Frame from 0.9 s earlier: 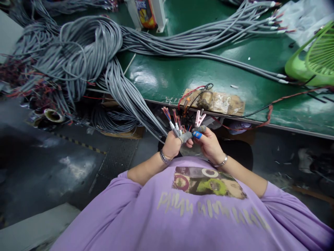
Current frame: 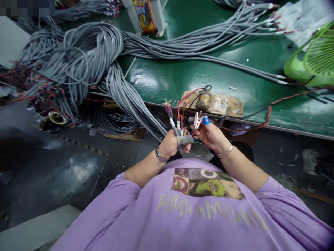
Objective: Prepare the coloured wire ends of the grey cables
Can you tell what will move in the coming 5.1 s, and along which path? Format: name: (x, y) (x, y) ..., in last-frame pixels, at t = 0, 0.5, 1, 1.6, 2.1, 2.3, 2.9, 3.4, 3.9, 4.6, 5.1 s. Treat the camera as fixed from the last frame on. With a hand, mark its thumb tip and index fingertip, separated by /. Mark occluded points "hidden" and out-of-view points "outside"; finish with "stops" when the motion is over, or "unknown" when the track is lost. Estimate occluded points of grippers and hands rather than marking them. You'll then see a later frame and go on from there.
left hand: (193, 137)/(189, 142) (196, 135)/(191, 139) (195, 137)/(191, 141) (197, 133)/(194, 140) (197, 133)/(195, 139) (196, 133)/(193, 139) (198, 133)/(195, 141) stops
right hand: (204, 117)/(196, 125) (207, 107)/(194, 118) (211, 111)/(195, 123) (204, 113)/(198, 123) (207, 109)/(194, 121) (208, 108)/(193, 119) (206, 108)/(195, 120) (209, 108)/(195, 120) (207, 109)/(197, 121) (205, 108)/(195, 119) (209, 110)/(194, 121)

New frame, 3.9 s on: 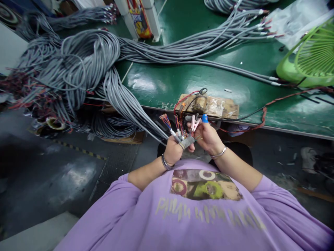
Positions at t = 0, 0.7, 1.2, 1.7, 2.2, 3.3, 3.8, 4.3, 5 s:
right hand: (204, 112)/(194, 124) (202, 111)/(192, 121) (205, 113)/(191, 124) (202, 113)/(192, 123) (204, 113)/(188, 125) (192, 139)/(194, 140) (201, 120)/(194, 129) unknown

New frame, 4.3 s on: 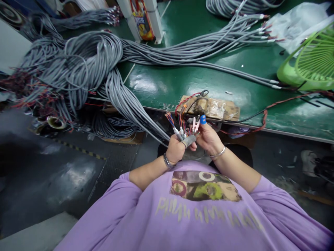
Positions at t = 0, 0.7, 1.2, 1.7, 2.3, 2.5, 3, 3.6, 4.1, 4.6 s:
left hand: (196, 136)/(194, 143) (194, 140)/(193, 147) (197, 136)/(195, 142) (193, 134)/(193, 142) (195, 135)/(191, 139) (198, 136)/(191, 139) (191, 138)/(189, 144) (192, 141)/(190, 148) (190, 138)/(189, 146) (194, 135)/(194, 142)

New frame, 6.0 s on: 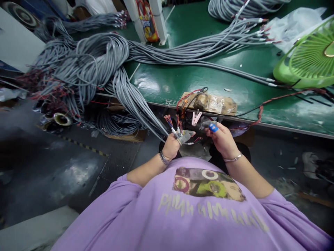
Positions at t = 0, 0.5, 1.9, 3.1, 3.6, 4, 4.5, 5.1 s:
left hand: (191, 135)/(192, 135) (198, 144)/(191, 141) (190, 135)/(186, 138) (186, 132)/(185, 136) (186, 133)/(184, 138) (188, 134)/(185, 137) (190, 135)/(186, 139) (189, 133)/(187, 139)
right hand: (209, 125)/(207, 127) (190, 137)/(190, 135) (189, 133)/(191, 132) (188, 132)/(191, 134) (189, 131)/(192, 133) (207, 115)/(198, 124) (191, 133)/(193, 133) (191, 133)/(193, 134)

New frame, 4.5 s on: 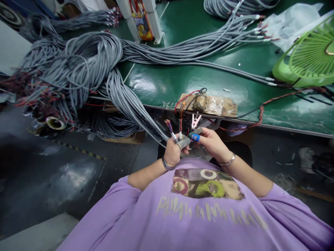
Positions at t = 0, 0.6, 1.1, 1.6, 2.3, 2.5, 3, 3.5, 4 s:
right hand: (191, 138)/(193, 136) (191, 137)/(193, 137) (190, 136)/(191, 137) (200, 127)/(197, 133) (202, 109)/(193, 120) (204, 109)/(192, 121) (200, 112)/(193, 121) (199, 111)/(194, 118) (203, 111)/(193, 119)

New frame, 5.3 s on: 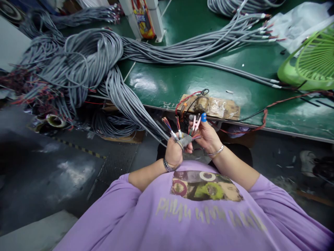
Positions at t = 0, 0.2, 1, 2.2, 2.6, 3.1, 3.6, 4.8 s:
left hand: (191, 136)/(189, 141) (193, 136)/(190, 141) (192, 136)/(189, 141) (191, 142)/(188, 146) (194, 146)/(190, 150) (192, 141)/(190, 145) (195, 139)/(192, 144) (194, 144)/(190, 148)
right hand: (201, 111)/(195, 120) (202, 111)/(194, 120) (204, 111)/(195, 121) (207, 118)/(195, 129) (191, 142)/(191, 142) (194, 137)/(195, 140) (202, 117)/(196, 127) (198, 146)/(195, 143)

